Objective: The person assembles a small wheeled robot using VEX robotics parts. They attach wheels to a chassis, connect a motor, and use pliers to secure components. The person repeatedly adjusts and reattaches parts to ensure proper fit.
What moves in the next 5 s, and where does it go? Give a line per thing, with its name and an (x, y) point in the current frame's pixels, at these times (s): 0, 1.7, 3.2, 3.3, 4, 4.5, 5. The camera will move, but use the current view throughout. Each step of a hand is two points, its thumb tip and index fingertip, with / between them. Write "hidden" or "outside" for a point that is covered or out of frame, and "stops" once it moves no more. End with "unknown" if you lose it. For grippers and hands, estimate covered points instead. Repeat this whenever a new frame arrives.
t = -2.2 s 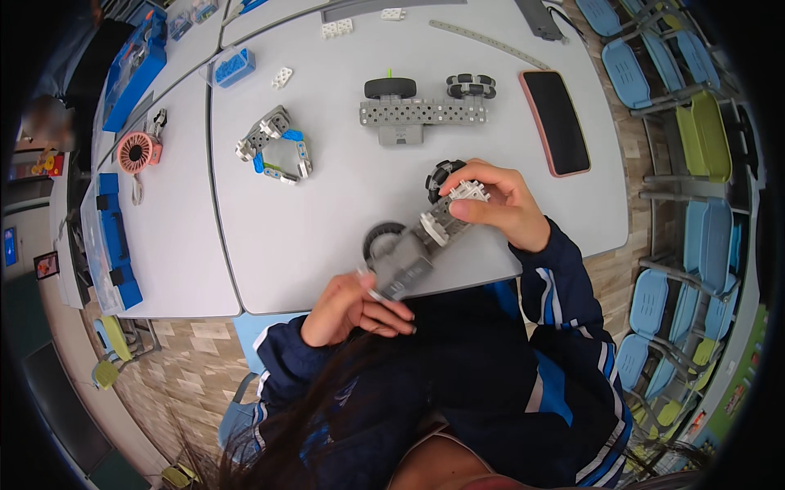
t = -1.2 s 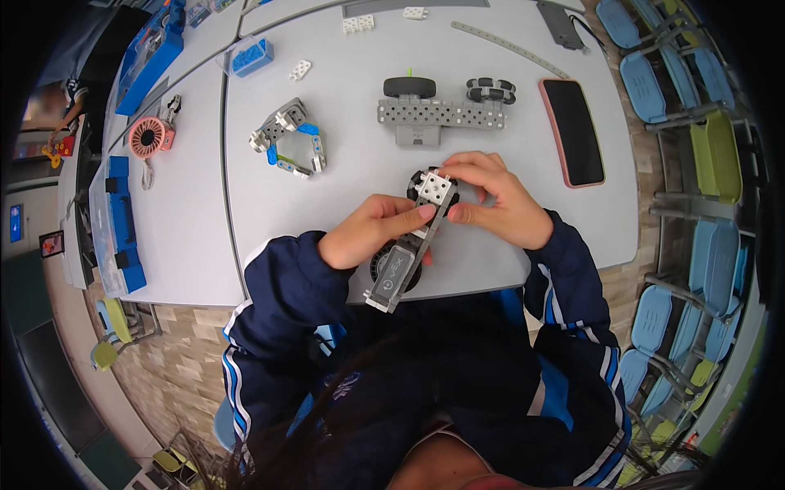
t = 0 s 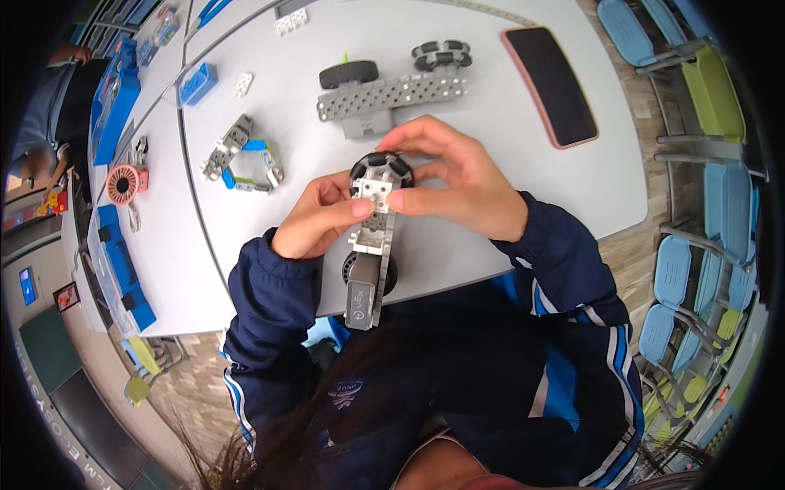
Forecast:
gray chassis side with motor, two wheels and white connectors: (374, 239) (395, 231) (389, 225) (383, 226) (379, 229) (384, 231) (386, 226)
dark gray rectangular battery pack: hidden (492, 6) (395, 155) (393, 153) (401, 155) (397, 157) outside
left hand: (366, 204)/(388, 181) (376, 185)/(395, 165) (386, 179)/(390, 161) (381, 177)/(388, 160) (377, 176)/(387, 163) (382, 181)/(389, 161) (383, 184)/(391, 167)
right hand: (395, 201)/(386, 145) outside (402, 170)/(383, 113) (402, 171)/(384, 115) (401, 173)/(390, 116) (399, 177)/(386, 119) outside

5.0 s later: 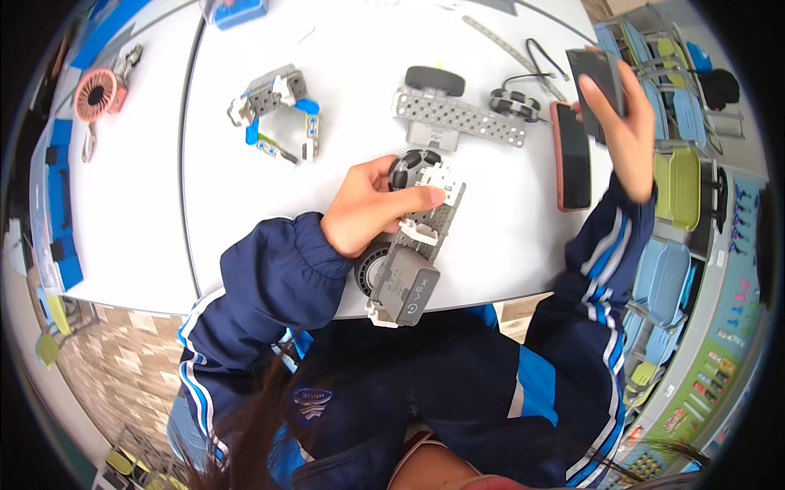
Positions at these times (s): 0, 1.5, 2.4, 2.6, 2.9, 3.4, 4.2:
dark gray rectangular battery pack: (596, 91) (577, 57) stops
blue-handled gray pliers: hidden hidden outside outside (564, 161) (510, 176) (531, 174)
left hand: (432, 197)/(428, 181) (445, 209)/(454, 188) (447, 190)/(456, 181) (441, 189)/(450, 179) (441, 188)/(448, 174) (446, 192)/(440, 178) (443, 195)/(437, 180)
right hand: (575, 80)/(578, 56) outside outside unknown

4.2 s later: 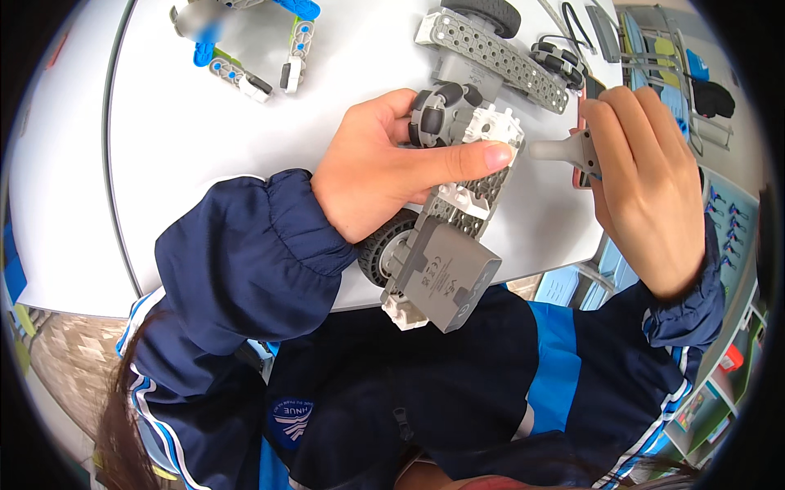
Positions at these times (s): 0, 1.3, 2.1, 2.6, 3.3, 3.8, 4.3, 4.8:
gray chassis side with motor, two wheels and white connectors: (456, 208) (474, 184) (470, 181) (465, 174) (451, 185) (465, 174) (470, 169) (459, 154)
blue-handled gray pliers: (591, 151) (568, 120) (589, 117) (591, 119) (595, 121) (607, 114) (622, 115) (603, 92)
left hand: (508, 159)/(477, 135) (530, 129)/(495, 120) (526, 109)/(508, 114) (517, 96)/(496, 109) (492, 98)/(472, 110) (506, 88)/(485, 103) (519, 99)/(490, 106) (504, 73)/(477, 88)
right hand: (613, 164)/(598, 110) (629, 132)/(605, 77) (627, 142)/(625, 98) unknown

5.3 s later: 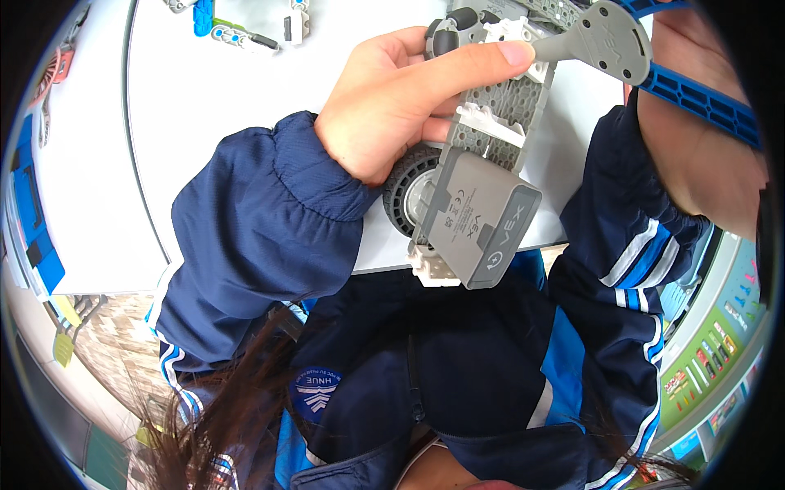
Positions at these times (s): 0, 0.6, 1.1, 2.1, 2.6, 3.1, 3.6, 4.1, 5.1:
gray chassis side with motor, two wheels and white connectors: (485, 140) (481, 135) (454, 123) (441, 137) (440, 170) (446, 178) (432, 148) (430, 133) (461, 134)
blue-handled gray pliers: (638, 49) (651, 67) (646, 29) (667, 19) (539, 32) (538, 37) (640, 29) outside outside
left hand: (518, 59)/(503, 66) (508, 41)/(496, 60) (469, 29)/(468, 51) (464, 37)/(468, 53) (472, 112)/(469, 67) (472, 131)/(471, 76) (452, 85)/(469, 54) (462, 126)/(472, 50) (502, 74)/(476, 49)

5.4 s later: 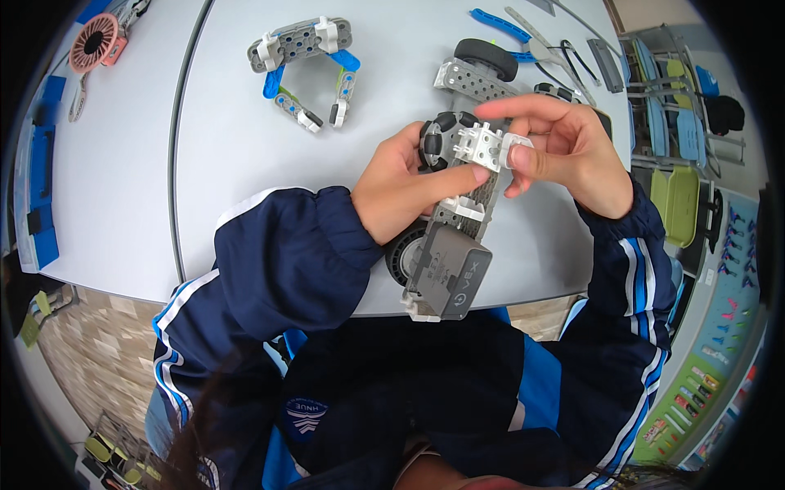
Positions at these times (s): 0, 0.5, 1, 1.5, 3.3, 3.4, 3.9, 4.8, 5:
gray chassis side with motor, two wheels and white connectors: (457, 216) (457, 217) (460, 219) (456, 223) (460, 211) (475, 202) (474, 202) (480, 217) (483, 217)
small white connector piece: (515, 151) (505, 154) (506, 163) (500, 170) (517, 157) (524, 150) (510, 156) (509, 166) (511, 167)
left hand: (484, 171)/(468, 145) (477, 176)/(465, 141) (481, 182)/(469, 149) (470, 189)/(460, 157) (460, 187)/(450, 140) (462, 185)/(453, 137) (455, 194)/(443, 129) (448, 188)/(457, 168) (448, 189)/(458, 171)
right hand: (507, 152)/(482, 117) (498, 157)/(478, 135) (498, 165)/(495, 149) (496, 172)/(496, 149) (514, 159)/(490, 143) (505, 159)/(487, 137) (493, 165)/(477, 140) (502, 180)/(484, 151) (503, 180)/(484, 151)

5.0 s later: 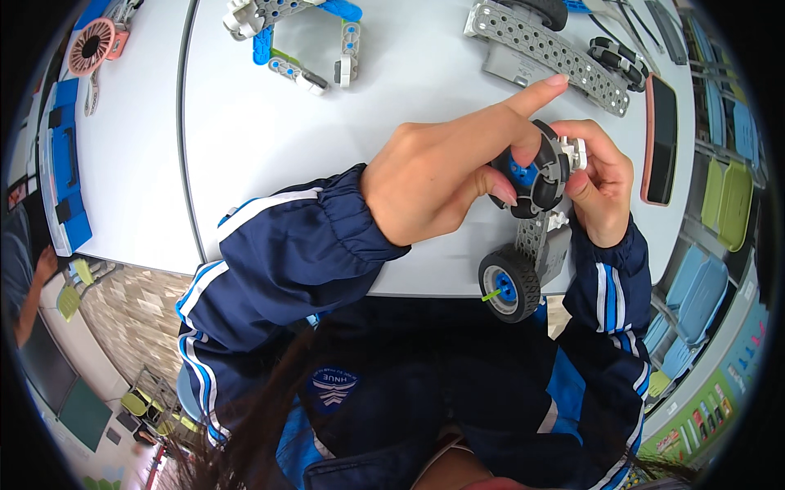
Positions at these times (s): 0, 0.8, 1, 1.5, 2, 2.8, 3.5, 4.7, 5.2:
gray chassis side with motor, two wheels and white connectors: (537, 223) (549, 219) (552, 217) (554, 210) (551, 203) (491, 193) outside hidden hidden
small white connector piece: (580, 154) (592, 164) (593, 164) (587, 151) (597, 121) (627, 153) (638, 137) (627, 15) outside
left hand: (493, 174)/(507, 154) (498, 155)/(477, 111) (508, 140)/(480, 100) (476, 197)/(574, 110) (467, 178)/(494, 103) (474, 298)/(450, 203) outside unknown
right hand: (568, 170)/(544, 123) (563, 187)/(562, 129) (563, 192)/(565, 125) (564, 171)/(559, 117) (594, 128)/(563, 89) (651, 139)/(607, 138) (664, 121)/(631, 109) (601, 6)/outside outside

